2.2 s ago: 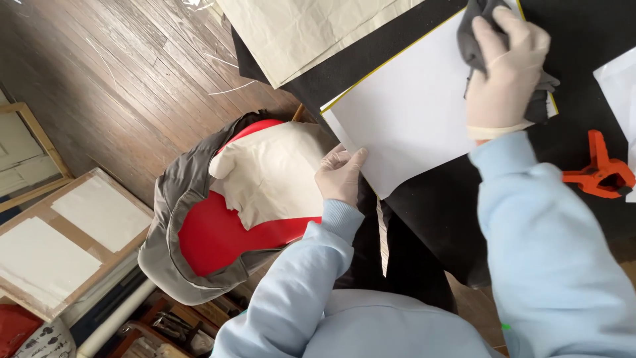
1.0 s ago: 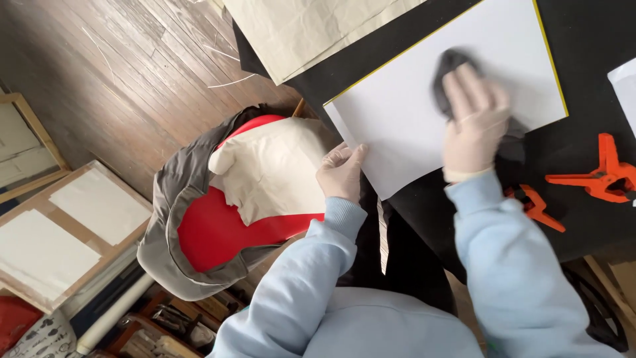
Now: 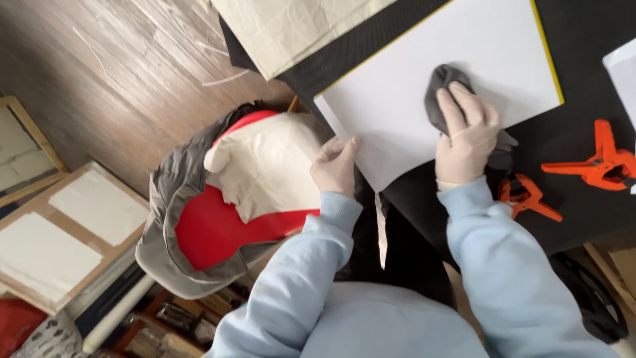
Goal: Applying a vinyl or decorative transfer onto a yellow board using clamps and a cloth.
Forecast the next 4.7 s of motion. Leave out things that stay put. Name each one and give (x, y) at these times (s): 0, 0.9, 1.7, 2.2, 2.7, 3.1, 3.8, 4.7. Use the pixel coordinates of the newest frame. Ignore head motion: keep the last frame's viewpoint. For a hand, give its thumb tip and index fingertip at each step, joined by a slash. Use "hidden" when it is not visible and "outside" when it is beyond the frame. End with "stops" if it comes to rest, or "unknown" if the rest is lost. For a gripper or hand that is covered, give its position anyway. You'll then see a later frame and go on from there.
dark gray cloth: (452, 99) (390, 162) (384, 93) (345, 116) (321, 146) (397, 92) (373, 205) (425, 204)
white backing sheet: (437, 87) (442, 84) (437, 70) (436, 69) (436, 81) (448, 62) (441, 69) (421, 64)
left hand: (353, 139)/(348, 145) (346, 138)/(341, 140) (341, 139)/(341, 142) (338, 140)/(341, 141) (310, 161)/(323, 160) (339, 90)/(359, 66) (352, 99)/(340, 56) (343, 105)/(308, 72)
right hand: (452, 125)/(441, 93) (376, 171)/(364, 154) (387, 108)/(365, 81) (341, 124)/(323, 104) (327, 152)/(302, 140) (406, 112)/(380, 84) (351, 221)/(334, 218) (445, 177)/(429, 168)

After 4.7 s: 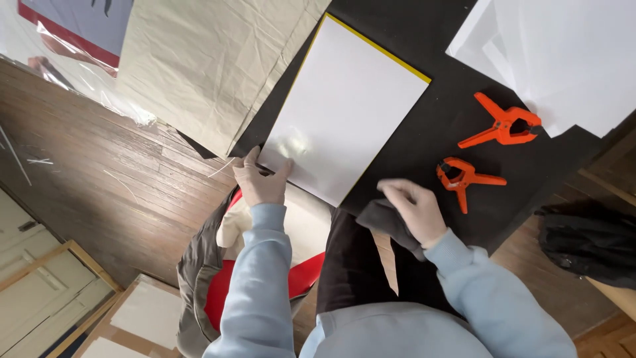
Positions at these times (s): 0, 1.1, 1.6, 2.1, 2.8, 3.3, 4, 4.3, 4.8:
dark gray cloth: (386, 221) hidden hidden hidden (380, 240) (387, 238) (463, 163) (474, 130) (384, 115)
folded beige paper: (214, 60) (214, 60) (214, 60) (214, 60) (167, 22) (207, 76) (391, 95) (394, 95) (384, 92)
left hand: (294, 162)/(258, 148) (630, 240)/outside (354, 219)/(344, 207) (280, 140)/(244, 114) (69, 33)/outside (107, 154)/(105, 142) (314, 86)/(316, 69) (326, 92)/(307, 58) (383, 140)/(363, 100)
right hand: (390, 192)/(378, 189) (565, 153)/(542, 144) unknown

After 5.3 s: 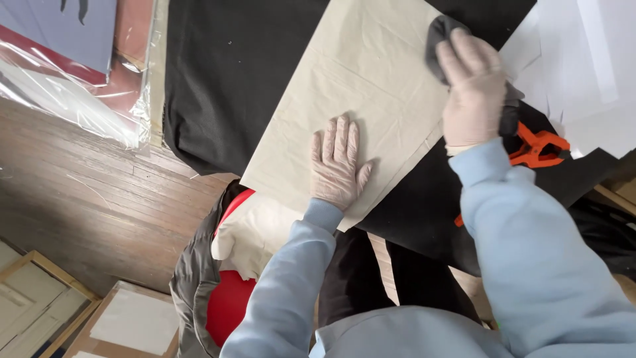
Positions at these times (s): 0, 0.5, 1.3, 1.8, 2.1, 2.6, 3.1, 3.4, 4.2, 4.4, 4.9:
dark gray cloth: (457, 58) (386, 74) (370, 19) (343, 79) (332, 83) (255, 102) (419, 89) (400, 113) (416, 119) (379, 145) (363, 178)
left hand: (372, 162)/(352, 121) (374, 162)/(350, 121) (372, 166)/(353, 124) (366, 166)/(359, 128) (363, 169)/(357, 132) (353, 170)/(362, 142) (358, 85)/(378, 62) (376, 68)/(375, 55) (361, 81)/(389, 67) (364, 78)/(395, 64) (357, 80)/(392, 66)
right hand: (458, 75)/(442, 48) (392, 86)/(366, 68) (365, 29)/(334, 14) (333, 99)/(304, 98) (328, 88)/(302, 84) (269, 120)/(240, 118) (364, 124)/(356, 110) (339, 129)/(326, 111) (353, 143)/(331, 129) (342, 163)/(321, 152) (350, 197)/(328, 188)

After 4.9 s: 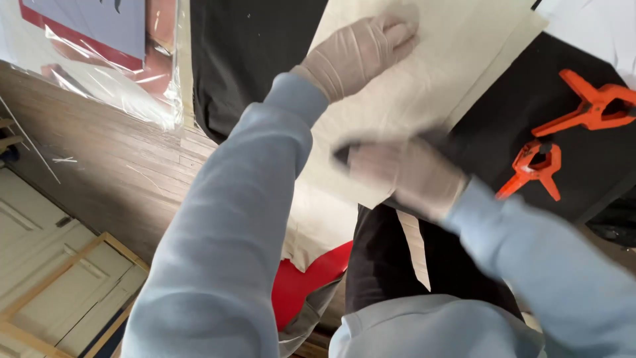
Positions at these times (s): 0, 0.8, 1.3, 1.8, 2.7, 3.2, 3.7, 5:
dark gray cloth: (388, 157) (400, 183) (407, 117) (398, 126) outside (336, 13) (347, 51) (376, 204)
left hand: (377, 52)/(414, 32) (358, 102)/(381, 57) (364, 142)/(339, 108) (377, 151)/(341, 110) (376, 149)/(342, 106) (368, 150)/(337, 108) (381, 46)/(393, 20) (371, 37)/(413, 7)
right hand: (375, 177)/(351, 170) (407, 210)/(381, 196) (394, 134)/(380, 115) (401, 133)/(385, 116) (359, 0)/outside (338, 36)/(309, 30) (333, 83)/(319, 51) (376, 216)/(358, 212)

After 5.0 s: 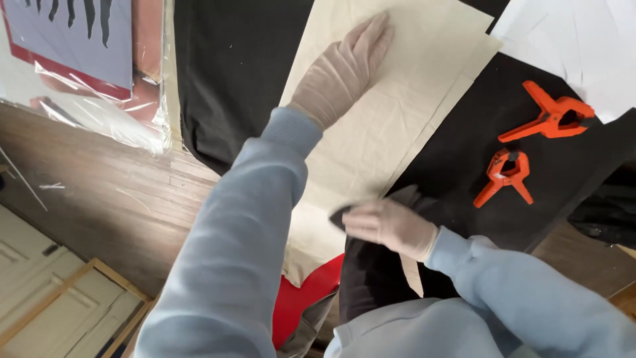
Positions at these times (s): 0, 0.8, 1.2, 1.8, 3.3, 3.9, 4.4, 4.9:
dark gray cloth: (368, 214) (434, 57) (501, 149) (461, 163) (434, 289) stops
yellow board with blue figure: hidden hidden hidden (363, 115) (343, 129) (352, 153) (354, 152) (361, 155)
folded beige paper: (383, 104) (383, 104) (365, 103) (257, 68) (191, 63) stops
left hand: (352, 51)/(390, 22) (346, 153)/(322, 118) (301, 131)/(261, 103) (161, 90)/(158, 76) (282, 139)/(274, 121) (274, 196)/(269, 174) (277, 201)/(272, 180) (281, 201)/(275, 180)
right hand: (368, 226)/(350, 222) (430, 70)/(413, 47) (526, 131)/(524, 108) (494, 168)/(489, 145) (388, 173)/(387, 151) (433, 201)/(434, 175) (443, 202)/(438, 179) (446, 208)/(440, 188)

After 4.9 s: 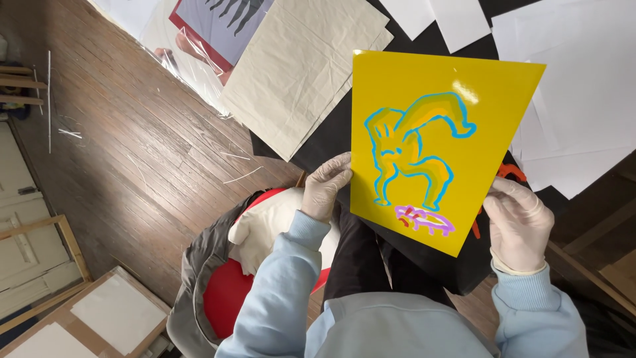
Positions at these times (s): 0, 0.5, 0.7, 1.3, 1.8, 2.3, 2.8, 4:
yellow board with blue figure: (435, 149) (432, 148) (429, 149) (427, 151) (421, 159) (414, 175) (428, 181) (429, 188)
left hand: (349, 172)/(350, 155) (349, 171)/(350, 155) (349, 170)/(349, 155) (348, 172)/(348, 159) (340, 176)/(348, 157) (339, 171)/(347, 165) (343, 177)/(350, 171) (338, 174)/(347, 162)
right hand: (488, 198)/(492, 178) (485, 202)/(492, 182) (483, 205)/(489, 185) (484, 205)/(490, 185) (469, 214)/(478, 194) (503, 154)/(552, 105) (492, 149)/(499, 141) (522, 175)/(520, 151)

